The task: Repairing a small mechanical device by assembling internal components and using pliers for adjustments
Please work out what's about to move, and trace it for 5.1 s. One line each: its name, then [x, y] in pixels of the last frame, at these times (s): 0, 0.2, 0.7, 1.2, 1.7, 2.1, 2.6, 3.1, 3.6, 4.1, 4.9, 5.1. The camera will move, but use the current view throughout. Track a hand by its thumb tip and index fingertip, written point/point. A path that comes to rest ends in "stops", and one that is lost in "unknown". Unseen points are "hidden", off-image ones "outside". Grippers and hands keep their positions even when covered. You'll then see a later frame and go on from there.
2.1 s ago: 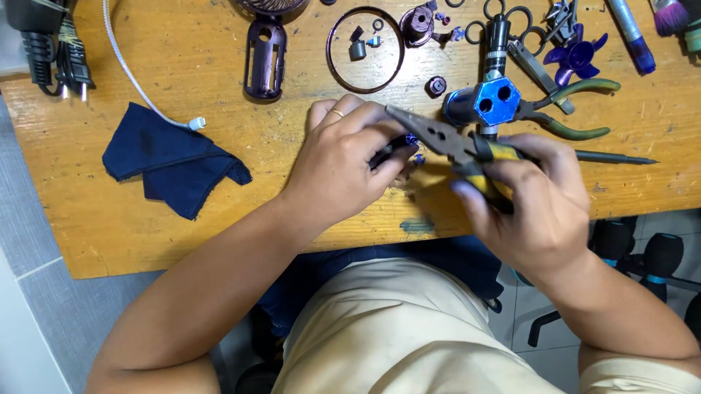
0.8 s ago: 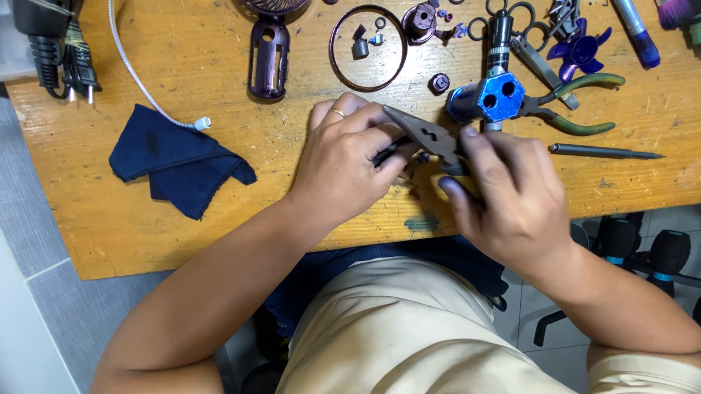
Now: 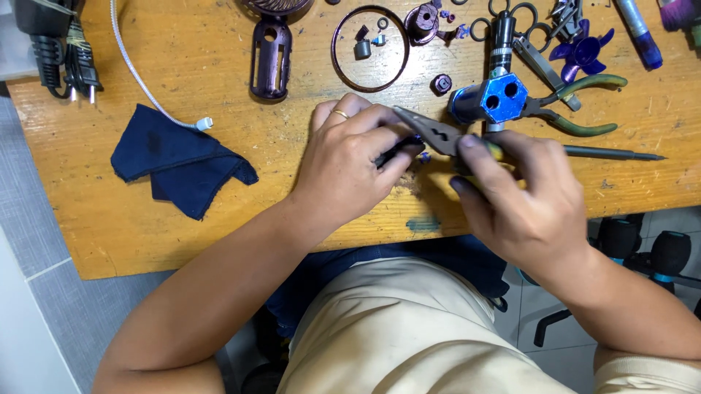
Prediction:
needle-nose pliers with yellow-black handles: [460, 148] [458, 154] [458, 150] [459, 152] [466, 148] [465, 153] [485, 150] [473, 162] [469, 146] [423, 98] stops
blue motor housing: [414, 142] hidden hidden hidden [415, 138] [417, 137] [419, 137] [408, 127] [415, 116] [428, 142] [471, 97] [439, 119]
small motor rotor with shaft: hidden hidden hidden hidden hidden hidden hidden [389, 125] [390, 118] [403, 139] [397, 108] [393, 103]
left hand: [413, 148]/[406, 140] [418, 151]/[407, 142] [416, 150]/[411, 143] [415, 150]/[405, 144] [415, 148]/[416, 134] [417, 149]/[416, 138] [419, 151]/[421, 127] [399, 140]/[404, 113] [391, 137]/[391, 102] [405, 152]/[409, 122] [375, 115]/[380, 115] [370, 111]/[374, 115]
right hand: [459, 173]/[466, 140] [461, 178]/[472, 146] [455, 178]/[472, 152] [453, 184]/[474, 158] [456, 177]/[475, 151] [458, 184]/[476, 156] [481, 183]/[504, 153] [475, 196]/[499, 159] [468, 166]/[489, 144] [432, 143]/[435, 110] [459, 102]/[473, 63] [437, 120]/[444, 92]

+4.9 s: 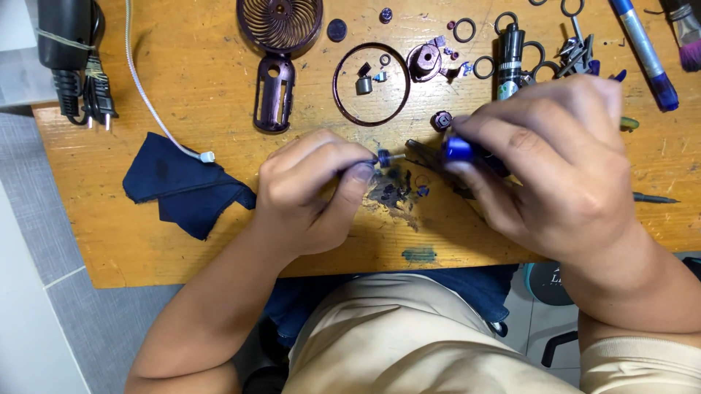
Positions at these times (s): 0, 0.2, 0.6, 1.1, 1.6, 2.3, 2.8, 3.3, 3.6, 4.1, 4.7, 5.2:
needle-nose pliers with yellow-black handles: [447, 172] [447, 172] [447, 172] [447, 172] [447, 172] [464, 181] [487, 206] [480, 234] [455, 190] [470, 220] [476, 186] [476, 188]
blue motor housing: [458, 150] [426, 170] [425, 160] [424, 160] [419, 169] [414, 192] [402, 182] [405, 182] [405, 180] [403, 182] [391, 167] [394, 183]
small motor rotor with shaft: [384, 159] [381, 154] [389, 163] [391, 163] [399, 166] hidden hidden hidden hidden hidden [385, 147] [409, 167]
left hand: [361, 166]/[368, 163] [358, 161]/[363, 163] [366, 168]/[374, 163] [369, 168]/[376, 164] [379, 165]/[386, 153] [408, 197]/[418, 183] [406, 200]/[404, 167] [405, 195]/[399, 176] [404, 198]/[403, 174] [406, 193]/[400, 176] [385, 180]/[389, 150] [383, 187]/[410, 158]
right hand: [446, 155]/[462, 118] [425, 169]/[431, 145] [430, 158]/[433, 134] [425, 161]/[430, 136] [412, 172]/[425, 151] [468, 218]/[503, 177] [488, 239]/[524, 198] [451, 258]/[504, 200] [452, 227]/[490, 177] [459, 255]/[504, 191] [476, 210]/[507, 175] [445, 170]/[436, 129]

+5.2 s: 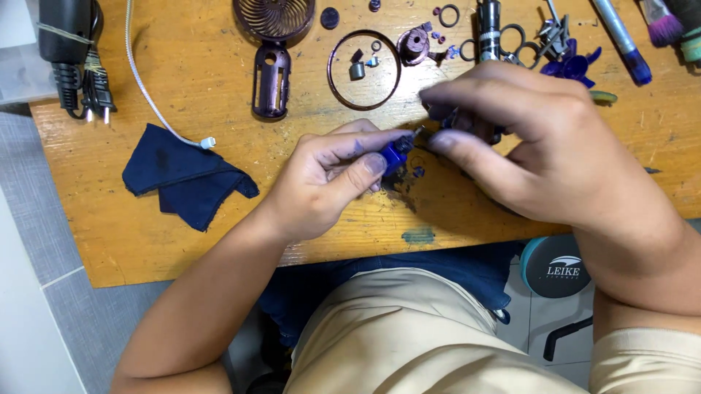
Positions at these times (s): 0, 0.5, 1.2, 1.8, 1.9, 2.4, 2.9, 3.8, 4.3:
blue motor housing: [392, 160] [400, 166] [383, 149] [411, 125] [414, 129] [421, 131] [429, 133] [430, 150] [432, 138]
small motor rotor with shaft: [405, 143] [425, 150] [460, 128] [440, 125] [435, 131] [442, 125] [452, 126] hidden hidden
left hand: [381, 163]/[405, 136] [388, 164]/[416, 144] [376, 159]/[385, 123] [400, 136]/[408, 105] [402, 140]/[410, 111] [410, 158]/[408, 110] [419, 160]/[414, 113] [432, 173]/[419, 127] [425, 164]/[424, 115]
right hand: [440, 139]/[430, 101] [444, 137]/[439, 131] [486, 109]/[473, 115] [457, 139]/[461, 119] [448, 140]/[449, 121] [447, 128]/[449, 110] [459, 123]/[452, 118] [452, 142]/[446, 136] [456, 137]/[455, 126]

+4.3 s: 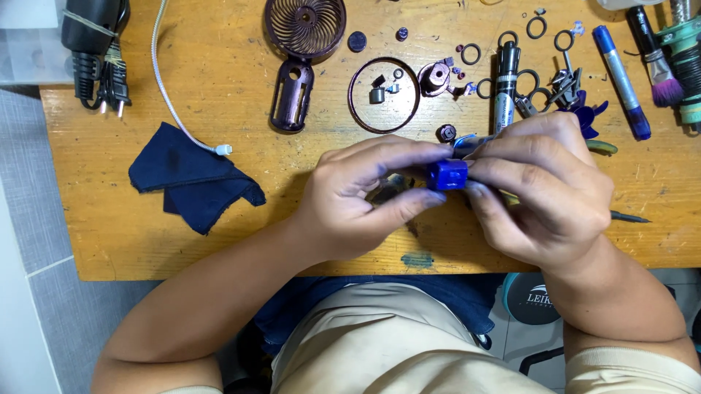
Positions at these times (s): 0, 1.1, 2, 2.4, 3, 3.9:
blue motor housing: [448, 175] [449, 174] [433, 175] [426, 163] stops
small motor rotor with shaft: hidden hidden [457, 185] [458, 177] [457, 169] [453, 171]
left hand: [439, 198]/[444, 152] [433, 194]/[443, 149] [421, 190]/[443, 153] [414, 175]/[441, 141] [419, 182]/[433, 143] [416, 184]/[431, 144]
right hand: [471, 177]/[470, 165] [470, 176]/[472, 163] [473, 194]/[474, 178] [482, 198]/[471, 177] [467, 187]/[465, 169] [457, 182]/[459, 166]

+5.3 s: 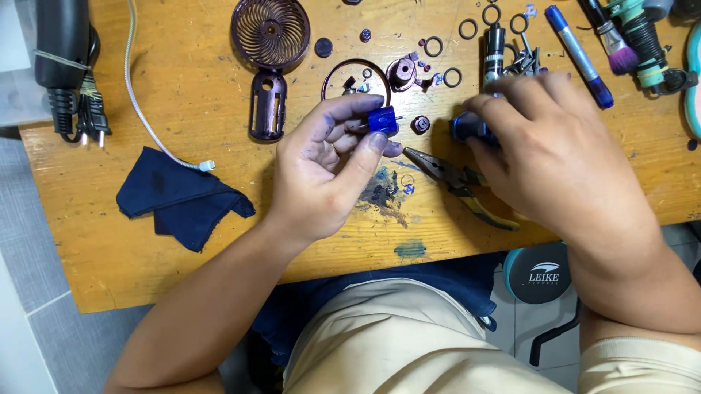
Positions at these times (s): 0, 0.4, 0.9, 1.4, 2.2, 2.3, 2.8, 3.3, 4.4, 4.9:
blue motor housing: [382, 121] [352, 100] [384, 130] [396, 156] [404, 159] [404, 159] [399, 158] [401, 162] [402, 154] [407, 150]
dark purple motor end cap: [421, 125] [421, 129] [421, 136] [433, 151] [424, 156] [424, 157] [420, 158] [417, 164] [423, 151] [427, 147]
blue hexagonal metal block with holes: [473, 128] [502, 116] stops
left hand: [381, 141]/[376, 105] [354, 123]/[345, 86] [386, 152]/[374, 109] [390, 176]/[391, 135] [397, 182]/[397, 140] [398, 184]/[398, 140] [392, 178]/[396, 139] [392, 173]/[411, 140] [393, 170]/[401, 135] [388, 166]/[400, 129]
right hand: [470, 141]/[474, 99] [435, 142]/[424, 108] [431, 137]/[420, 114] [434, 168]/[441, 130] [424, 170]/[427, 135] [426, 172]/[427, 136] [417, 169]/[424, 135] [405, 181]/[420, 139] [414, 168]/[448, 132] [420, 168]/[451, 143]

